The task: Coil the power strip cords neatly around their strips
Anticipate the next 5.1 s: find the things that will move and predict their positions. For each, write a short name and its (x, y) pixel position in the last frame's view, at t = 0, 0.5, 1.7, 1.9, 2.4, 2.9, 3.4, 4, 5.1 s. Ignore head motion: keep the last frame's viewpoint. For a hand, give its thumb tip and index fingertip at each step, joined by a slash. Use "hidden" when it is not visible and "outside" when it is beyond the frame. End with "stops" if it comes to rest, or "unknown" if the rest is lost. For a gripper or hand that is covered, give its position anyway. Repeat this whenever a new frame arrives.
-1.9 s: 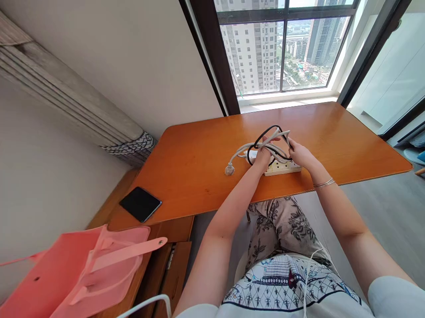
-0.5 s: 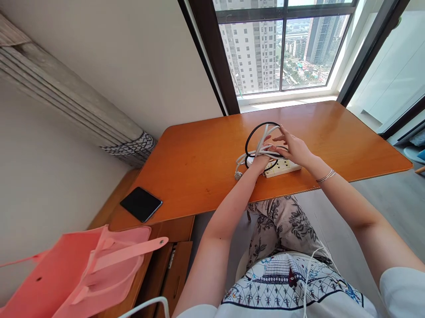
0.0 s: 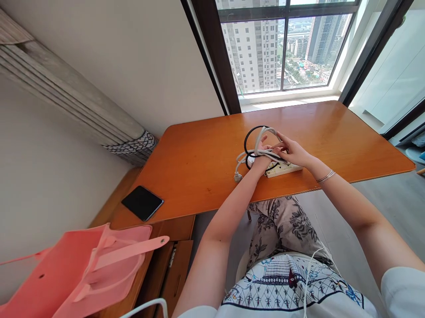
yellow power strip with black cord: (283, 168) (283, 169) (285, 163) (285, 160) (290, 161) (286, 160) (292, 163) (300, 163) (291, 166)
white power strip with grey cord: (252, 161) (253, 157) (268, 145) (274, 146) (275, 141) (277, 141) (279, 139) (286, 133) (264, 144)
left hand: (283, 146)/(270, 132) (285, 148)/(271, 135) (278, 153)/(275, 154) (273, 157)/(272, 156) (269, 159)/(270, 157) (272, 161)/(268, 164) (269, 160)/(264, 157) (261, 140)/(255, 140) (255, 125)/(249, 132)

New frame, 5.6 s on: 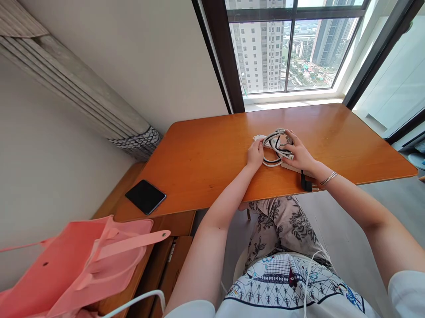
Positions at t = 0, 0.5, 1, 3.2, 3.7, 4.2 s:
yellow power strip with black cord: (292, 166) (295, 168) (297, 169) (272, 154) (269, 148) (262, 164)
white power strip with grey cord: (266, 142) (262, 143) (262, 145) (268, 157) (264, 148) (257, 155)
left hand: (264, 141)/(267, 140) (270, 138)/(272, 141) (269, 140)/(271, 144) (271, 141)/(269, 139) (263, 139)/(264, 127) (264, 151)/(258, 144)
right hand: (281, 159)/(279, 150) (278, 159)/(290, 133) (283, 157)/(289, 142) (276, 155)/(282, 133) (262, 142)/(278, 125) (251, 143)/(250, 134)

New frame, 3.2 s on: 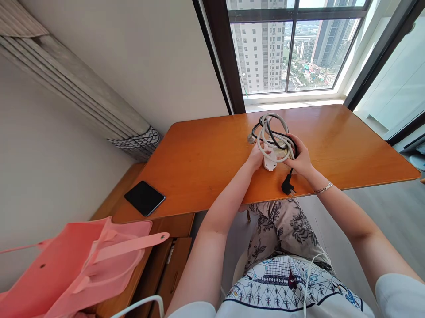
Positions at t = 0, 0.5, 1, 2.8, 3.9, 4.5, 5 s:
yellow power strip with black cord: (273, 155) (270, 149) (262, 165) hidden (177, 157) stops
white power strip with grey cord: (269, 158) (265, 149) (258, 156) hidden (187, 154) stops
left hand: (271, 142)/(269, 139) (263, 140)/(264, 128) (264, 152)/(258, 144) unknown
right hand: (277, 157)/(283, 134) (263, 143)/(279, 126) (252, 144)/(251, 135) (266, 164)/(264, 160) (265, 170)/(260, 169) stops

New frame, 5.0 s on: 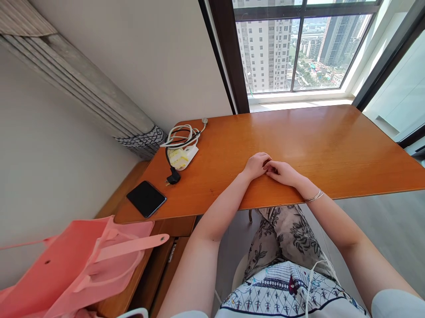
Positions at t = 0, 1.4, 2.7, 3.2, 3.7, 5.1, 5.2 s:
yellow power strip with black cord: (178, 158) (178, 158) (178, 158) (184, 156) (189, 153) (266, 164) (266, 164)
white power strip with grey cord: (189, 155) (189, 155) (189, 155) (194, 155) (198, 154) (279, 164) (278, 164)
left hand: (268, 165)/(271, 164) (265, 165)/(268, 165) (184, 143)/(161, 138) unknown
right hand: (269, 174)/(264, 171) (265, 168)/(269, 168) (267, 166)/(267, 167) (268, 166)/(268, 167) (268, 166)/(267, 167) (283, 145)/(281, 140) (283, 145)/(281, 140)

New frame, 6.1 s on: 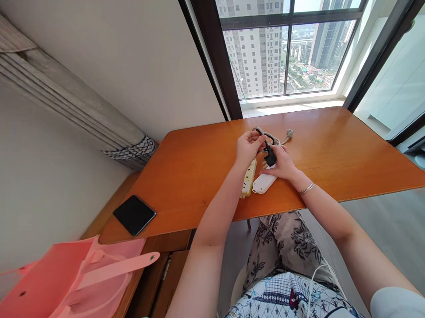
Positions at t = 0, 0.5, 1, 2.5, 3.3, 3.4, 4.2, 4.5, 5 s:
yellow power strip with black cord: (249, 178) (248, 177) (249, 180) (244, 171) (244, 173) (243, 173) (245, 175) (246, 176) (247, 181)
white power strip with grey cord: (264, 181) (266, 178) (265, 178) (273, 185) (272, 184) (271, 184) (271, 179) stops
left hand: (269, 134)/(261, 136) (249, 135)/(254, 145) (264, 149)/(259, 149) (275, 165)/(275, 164) (280, 164)/(277, 155) (279, 162)/(276, 149) (231, 147)/(232, 144) (251, 154)/(248, 150) (254, 154)/(252, 148)
right hand: (259, 169)/(263, 148) (269, 155)/(276, 137) (272, 166)/(271, 147) (270, 150)/(268, 145) (273, 147)/(272, 148) (274, 145)/(272, 146) (281, 150)/(274, 147) (276, 159)/(277, 160) (278, 143)/(278, 147)

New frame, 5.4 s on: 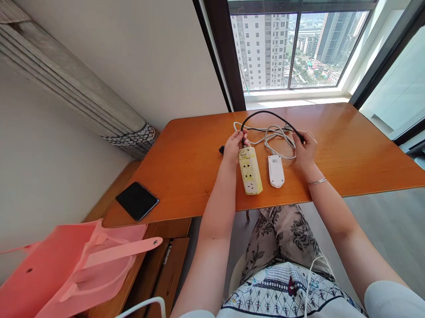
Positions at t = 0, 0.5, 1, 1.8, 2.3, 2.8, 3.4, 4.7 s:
yellow power strip with black cord: (250, 170) (246, 168) (244, 167) (244, 165) (252, 164) (248, 163) (250, 160) (253, 183)
left hand: (244, 127)/(245, 132) (224, 125)/(231, 129) (222, 127)/(225, 128) (222, 128)/(222, 128) (227, 129)/(230, 130) (214, 127)/(219, 125) (223, 123)/(227, 118) (254, 150)/(253, 160)
right hand: (293, 133)/(290, 133) (303, 130)/(300, 132) (308, 119)/(310, 122) (330, 83)/(333, 79) (302, 124)/(301, 135) (265, 139)/(263, 132) (264, 143)/(258, 140) (268, 135)/(254, 127)

